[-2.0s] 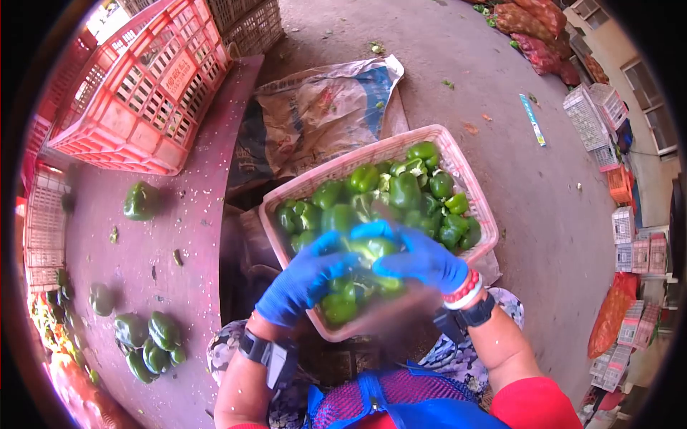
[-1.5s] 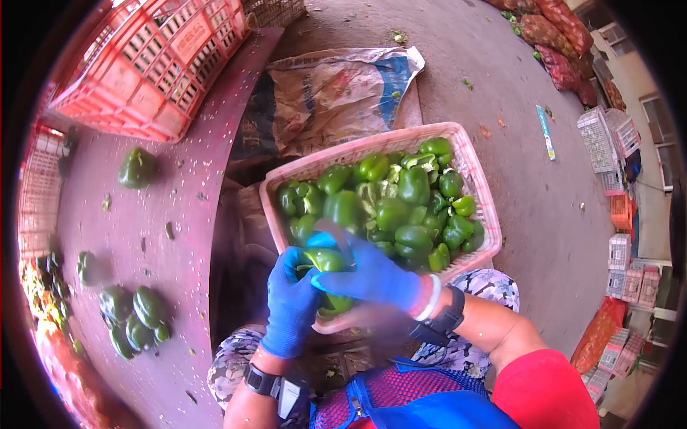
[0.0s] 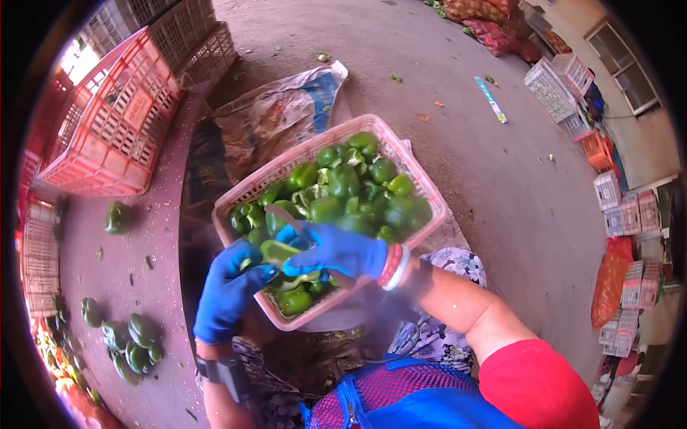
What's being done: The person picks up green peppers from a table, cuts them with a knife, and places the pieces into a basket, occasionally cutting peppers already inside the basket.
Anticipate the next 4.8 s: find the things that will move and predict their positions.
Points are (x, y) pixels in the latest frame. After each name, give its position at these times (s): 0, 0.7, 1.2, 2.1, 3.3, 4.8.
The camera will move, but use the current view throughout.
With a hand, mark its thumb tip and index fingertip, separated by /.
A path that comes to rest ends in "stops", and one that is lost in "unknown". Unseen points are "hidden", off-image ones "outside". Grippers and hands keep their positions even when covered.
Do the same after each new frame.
curved knife with wooden handle: (298, 227) (329, 208) (348, 197) hidden (259, 260) (284, 216)
green bell pepper: (283, 258) (324, 208) hidden hidden hidden hidden
green bell pepper: (142, 328) (142, 328) (142, 328) (253, 258) (240, 243) (223, 247)
left hand: (277, 272)/(267, 271) (172, 276)/(190, 260) (194, 420)/(185, 418) (227, 292)/(227, 258) (231, 266)/(206, 242) (211, 246)/(213, 230)
right hand: (289, 265)/(277, 250) (333, 203)/(324, 187) (326, 174)/(316, 181) (248, 295)/(222, 253) (259, 263)/(246, 239) (277, 235)/(267, 235)

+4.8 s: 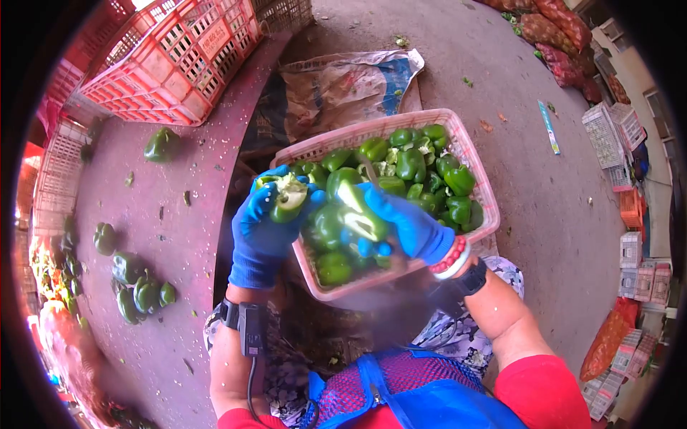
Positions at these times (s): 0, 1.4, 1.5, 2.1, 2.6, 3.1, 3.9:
curved knife with wooden handle: (375, 182) (369, 194) (388, 177) (398, 172) (386, 169) (427, 159) (356, 177)
green bell pepper: (286, 198) (325, 223) (353, 190) hidden hidden hidden hidden
small green pepper: (167, 293) (167, 293) (167, 293) (167, 293) (205, 224) hidden hidden
left hand: (287, 193)/(290, 177) (292, 187)/(288, 185) (270, 181)/(272, 180) (160, 315)/(160, 316) (210, 242)/(207, 240) (198, 390)/(190, 390) (154, 291)/(148, 279)
right hand: (368, 199)/(346, 197) (346, 217)/(340, 207) (363, 195)/(361, 171) (377, 159)/(372, 160) (370, 149)/(364, 153) (420, 129)/(406, 133) (335, 170)/(326, 166)

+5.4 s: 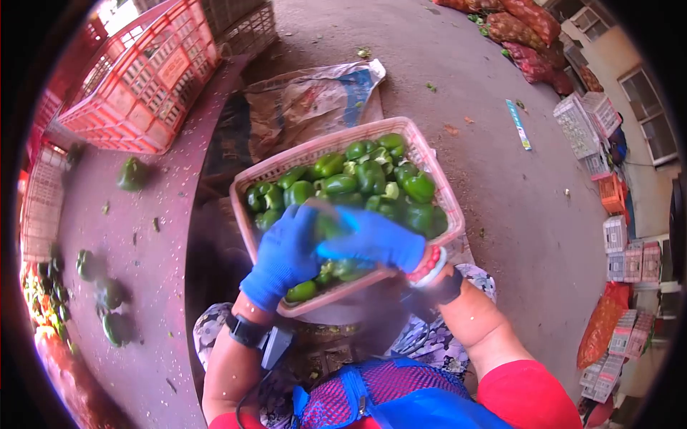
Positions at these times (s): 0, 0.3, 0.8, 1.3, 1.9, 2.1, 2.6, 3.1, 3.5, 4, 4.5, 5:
curved knife with wooden handle: (335, 217) (344, 225) hidden hidden hidden hidden hidden (382, 176) (327, 193) (228, 266) (277, 209) (274, 226)
green bell pepper: (325, 225) (334, 261) (366, 190) hidden hidden hidden hidden hidden hidden hidden hidden hidden
green bell pepper: (117, 328) (117, 328) (117, 328) (117, 328) (117, 328) (117, 328) (117, 328) (117, 328) (113, 321) (158, 289) (252, 228) (249, 214)
left hand: (326, 241)/(321, 210) (319, 245)/(313, 234) (251, 180)/(263, 192) (279, 252)/(286, 243) (266, 200)/(286, 200) (275, 195)/(291, 198) (289, 224)/(282, 210) (179, 415)/(177, 420) (117, 320)/(101, 317) (150, 305)/(151, 276) (262, 258)/(239, 215) (259, 229)/(236, 212)
right hand: (325, 248)/(314, 204) (333, 251)/(304, 236) (362, 194)/(361, 157) (280, 253)/(268, 227) (283, 210)/(284, 193) (284, 204)/(285, 191) (303, 188)/(310, 215) (378, 151)/(363, 154) (322, 170)/(307, 182) (222, 299)/(209, 257) (259, 232)/(253, 204) (286, 234)/(277, 183)

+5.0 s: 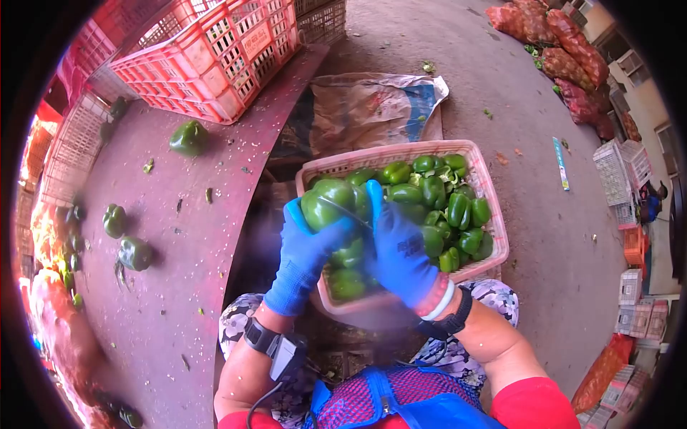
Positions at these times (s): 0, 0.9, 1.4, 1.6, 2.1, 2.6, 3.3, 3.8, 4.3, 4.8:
curved knife with wooden handle: (363, 223) (402, 223) (423, 220) (416, 219) (401, 215) (400, 244) (457, 190) (469, 180) (417, 189) (274, 215)
green bell pepper: (330, 206) (317, 208) (375, 240) (342, 219) (358, 212) (370, 244) (414, 202) hidden hidden hidden
left hand: (346, 223)/(317, 200) (329, 232)/(317, 199) (356, 259)/(370, 205) (315, 223)/(349, 183) (338, 205)/(350, 179) (372, 253)/(364, 231) (346, 195)/(341, 188) (312, 211)/(317, 204) (347, 252)/(349, 235) (300, 221)/(310, 225)
right hand: (370, 233)/(378, 182) (380, 251)/(375, 193) (411, 245)/(382, 207) (453, 228)/(408, 201) (389, 226)/(380, 227) (379, 258)/(379, 228) (434, 199)/(426, 184) (458, 183)/(466, 174) (401, 188)/(388, 195) (379, 216)/(387, 198)

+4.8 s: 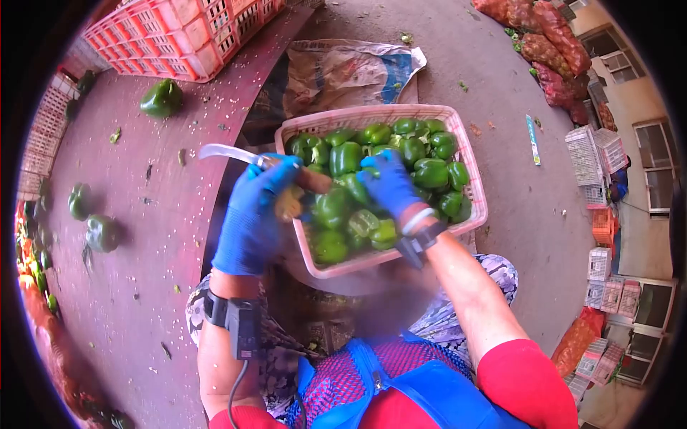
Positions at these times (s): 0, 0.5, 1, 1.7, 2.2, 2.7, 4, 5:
curved knife with wooden handle: (266, 163) (245, 168) (264, 166) (298, 164) (265, 158) (239, 169) (371, 170) (317, 190)
green bell pepper: (103, 233) (103, 233) (103, 233) (103, 233) (103, 233) (103, 233) (103, 233) (168, 191)
left hand: (296, 169)/(306, 174) (267, 164)/(284, 170) (291, 163)/(306, 175) (321, 166)/(327, 177) (292, 153)/(307, 166) (267, 160)/(287, 171) (186, 366)/(187, 352) (184, 210)/(141, 167)
right hand: (364, 174)/(372, 156) (347, 253)/(347, 239) (417, 192)/(410, 165) (461, 218)/(462, 200) (443, 209)/(447, 198) (322, 242)/(311, 207) (374, 150)/(348, 152) (304, 193)/(288, 199)

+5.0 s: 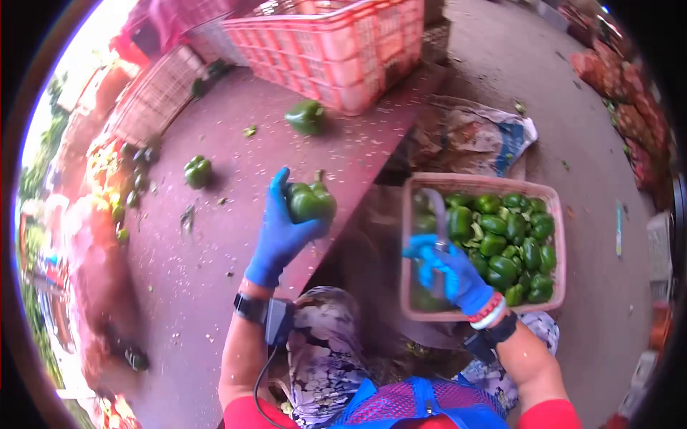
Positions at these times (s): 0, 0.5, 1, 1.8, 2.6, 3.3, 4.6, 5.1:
curved knife with wooden handle: (441, 245) (470, 232) (462, 238) (465, 248) (489, 230) (473, 234) (480, 244) (472, 263)
green bell pepper: (311, 203) (436, 239) (446, 218) (413, 195) (380, 186) (443, 224) (451, 264) (446, 285)
left hand: (323, 224)/(291, 173) (444, 270)/(435, 215) (448, 240)/(434, 190) (431, 222)/(407, 176) (388, 185)/(392, 172) (426, 208)/(424, 190) (453, 262)/(451, 229) (447, 275)/(444, 260)
right hand: (432, 244)/(414, 244) (464, 238)/(446, 227) (455, 252)/(470, 219) (453, 261)/(452, 243) (477, 244)/(461, 230) (462, 236)/(444, 240) (469, 258)/(455, 269) (467, 278)/(450, 285)

